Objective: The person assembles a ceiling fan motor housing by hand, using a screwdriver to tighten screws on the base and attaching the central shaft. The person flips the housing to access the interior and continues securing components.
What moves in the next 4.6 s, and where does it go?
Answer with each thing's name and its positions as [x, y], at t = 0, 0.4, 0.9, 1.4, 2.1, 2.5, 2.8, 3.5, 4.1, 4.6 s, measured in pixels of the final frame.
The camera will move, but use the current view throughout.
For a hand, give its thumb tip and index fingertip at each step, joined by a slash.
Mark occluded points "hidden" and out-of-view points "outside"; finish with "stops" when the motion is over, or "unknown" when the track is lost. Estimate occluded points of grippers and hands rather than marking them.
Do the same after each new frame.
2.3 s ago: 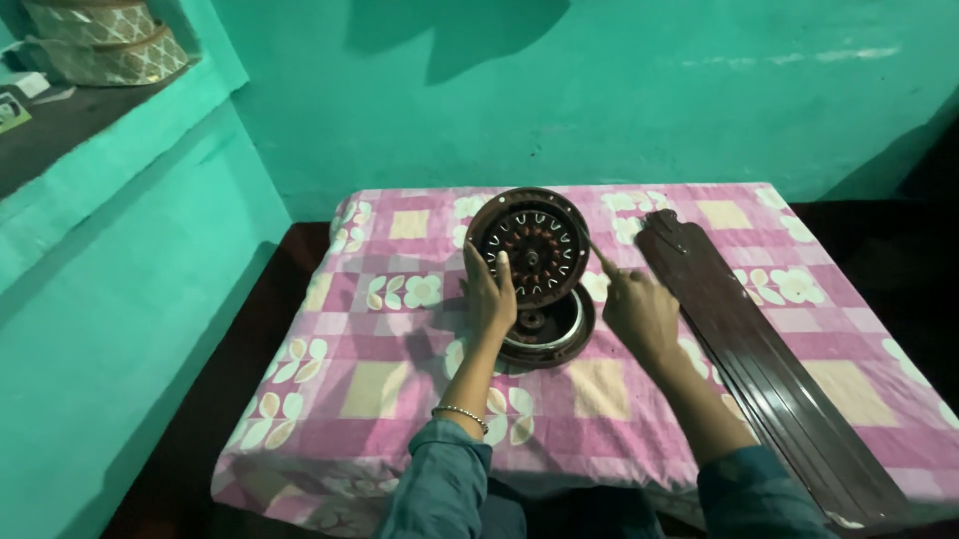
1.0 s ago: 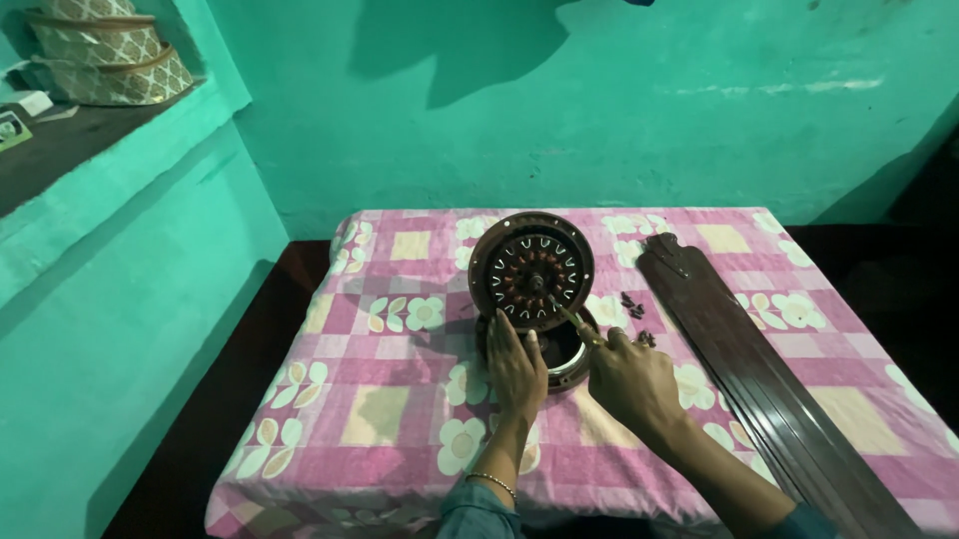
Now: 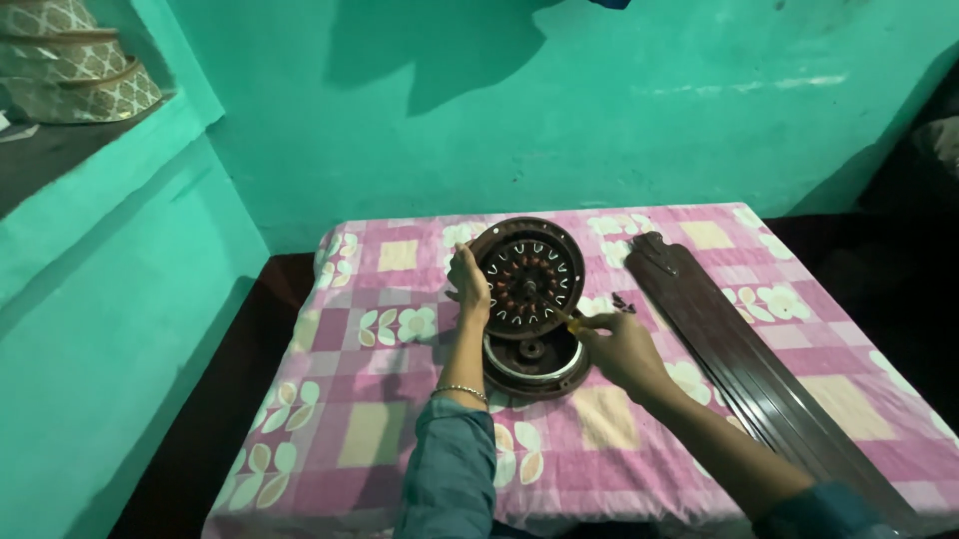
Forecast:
yellow-handled screwdriver: [575, 323] [561, 319] [570, 324] [552, 323] [587, 324] [592, 302] [571, 305] [545, 289] [553, 322] [539, 293]
left hand: [457, 245]/[477, 246] [469, 243]/[467, 241] [453, 253]/[472, 242] [471, 243]/[468, 250] [490, 291]/[459, 291] [487, 306]/[460, 303] [487, 311]/[461, 307] [468, 257]/[457, 250] [468, 263]/[456, 257] [485, 315]/[463, 309]
right hand: [577, 334]/[579, 327] [575, 335]/[567, 315] [574, 344]/[575, 335] [558, 340]/[560, 338] [607, 339]/[589, 314] [604, 317]/[591, 306] [576, 313]/[566, 296] [550, 299]/[548, 298] [565, 332]/[557, 319] [551, 304]/[564, 289]

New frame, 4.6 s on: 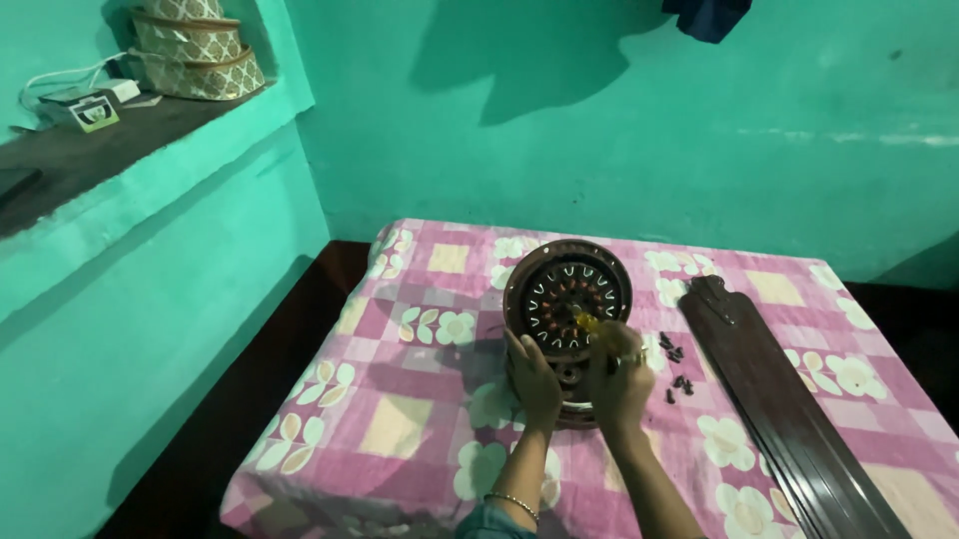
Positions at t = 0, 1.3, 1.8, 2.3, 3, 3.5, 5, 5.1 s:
yellow-handled screwdriver: [586, 322] [619, 326] [606, 324] [615, 328] [623, 355] [606, 340] [607, 374] [604, 370]
left hand: [527, 334]/[506, 323] [547, 333]/[509, 320] [546, 336]/[511, 323] [545, 338]/[509, 324] [546, 335]/[508, 321] [545, 336]/[507, 320] stops
right hand: [596, 335]/[613, 323] [618, 341]/[642, 333] [610, 338]/[622, 343] [623, 350]/[643, 348] [626, 373]/[647, 375] [607, 354]/[623, 356] [614, 397]/[636, 400] [611, 397]/[632, 400]

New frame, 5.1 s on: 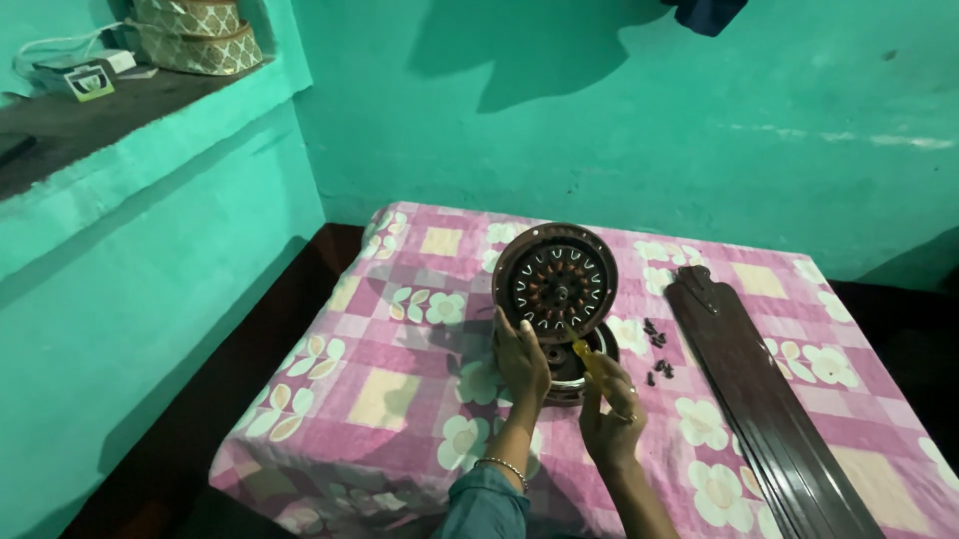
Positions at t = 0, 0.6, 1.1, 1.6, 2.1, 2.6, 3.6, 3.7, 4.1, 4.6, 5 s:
yellow-handled screwdriver: [584, 352] [566, 325] [616, 325] [596, 295] [582, 278] [589, 275] [575, 342] [568, 338] [558, 337] [563, 363] [644, 362]
left hand: [526, 326]/[497, 309] [526, 331]/[500, 314] [523, 328]/[497, 311] [523, 326]/[498, 309] [522, 322]/[496, 305] [521, 321]/[495, 305] [503, 320]/[497, 303] [503, 320]/[496, 304] [504, 321]/[498, 306] stops
right hand: [590, 378]/[609, 380] [576, 350]/[586, 338] [621, 351]/[648, 352] [602, 317]/[622, 316] [596, 305]/[583, 281] [612, 287]/[613, 283] [580, 353]/[580, 340] [575, 352]/[575, 341] [562, 345]/[564, 341] [580, 383]/[560, 345] [654, 379]/[649, 376]

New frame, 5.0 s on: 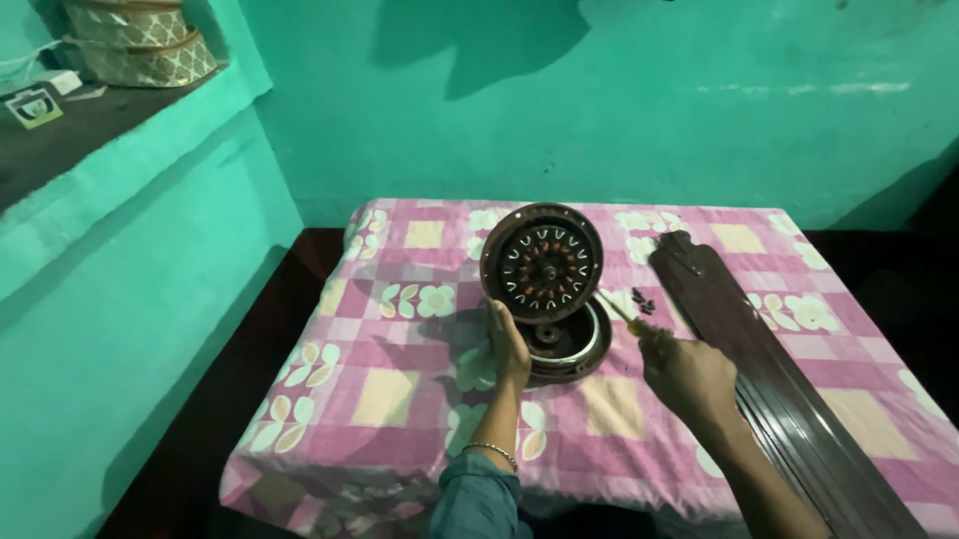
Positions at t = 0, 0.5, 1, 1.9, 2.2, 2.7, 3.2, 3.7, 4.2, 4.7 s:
yellow-handled screwdriver: [634, 325] [619, 306] [585, 343] [563, 343] [549, 334] [620, 329] [598, 273] [624, 300] [524, 274] [478, 253]
left hand: [496, 309]/[489, 295] [494, 303]/[484, 289] [495, 307]/[483, 292] [496, 308]/[486, 288] [495, 301]/[483, 288] [500, 302]/[488, 287] [496, 303]/[485, 296] [497, 303]/[484, 292] [531, 281]/[519, 263] [500, 251]/[489, 253]
right hand: [646, 340]/[640, 338] [632, 322]/[624, 305] [593, 359]/[582, 334] [568, 363]/[562, 339] [555, 349]/[547, 317] [629, 346]/[628, 323] [606, 293]/[596, 270] [630, 315]/[621, 294] [548, 334]/[549, 329] [535, 309]/[521, 241]

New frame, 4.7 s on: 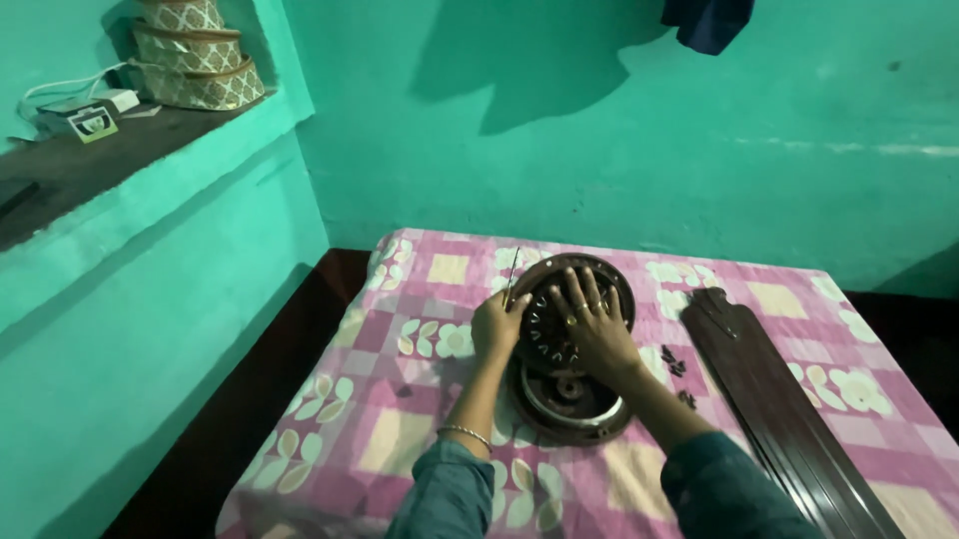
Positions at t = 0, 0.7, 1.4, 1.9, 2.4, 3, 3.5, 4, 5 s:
yellow-handled screwdriver: [506, 293] [509, 290] [510, 296] [509, 297] [567, 336] [638, 358] [628, 331] [605, 335] [601, 345]
left hand: [529, 294]/[518, 294] [530, 292]/[518, 296] [530, 293]/[520, 299] [525, 295]/[514, 296] [528, 274]/[549, 256] [594, 390]/[603, 377] [573, 358]/[556, 323] [538, 352]/[515, 321] [537, 363]/[507, 329]
right hand: [562, 360]/[554, 287] [558, 371]/[542, 295] [544, 362]/[554, 280] [551, 371]/[555, 279] [577, 353]/[574, 327] [649, 355]/[653, 335] [639, 333]/[651, 295] [611, 334]/[622, 298] [606, 350]/[610, 327]

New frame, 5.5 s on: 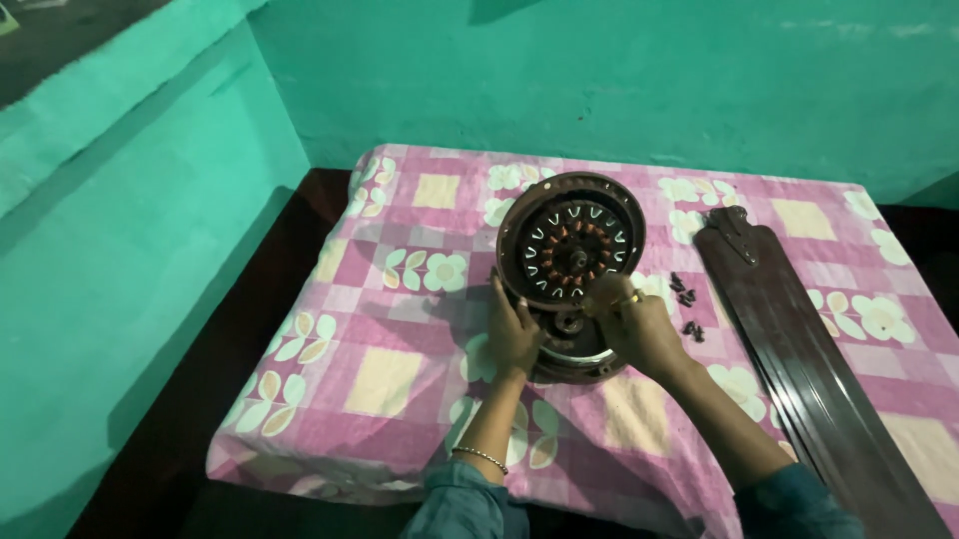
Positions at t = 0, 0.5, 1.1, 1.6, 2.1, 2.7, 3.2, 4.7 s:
round brown fan motor housing with copper coils and shaft: [571, 243] [573, 240] [573, 243] [575, 244] [570, 248] [577, 261] [577, 261] [601, 265]
yellow-handled screwdriver: [593, 305] [605, 295] [622, 296] [613, 301] [670, 301] [664, 323] [666, 365] [666, 365]
left hand: [523, 301]/[495, 270] [523, 301]/[494, 273] [523, 302]/[488, 274] [525, 303]/[491, 278] [521, 306]/[489, 280] [525, 305]/[479, 282] [563, 211]/[520, 172] [553, 193]/[553, 221]
right hand: [596, 301]/[601, 283] [614, 293]/[635, 277] [630, 289]/[652, 270] [620, 306]/[621, 293] [681, 317]/[700, 307] [645, 384]/[655, 357] [637, 304]/[643, 274] [616, 239]/[590, 229]

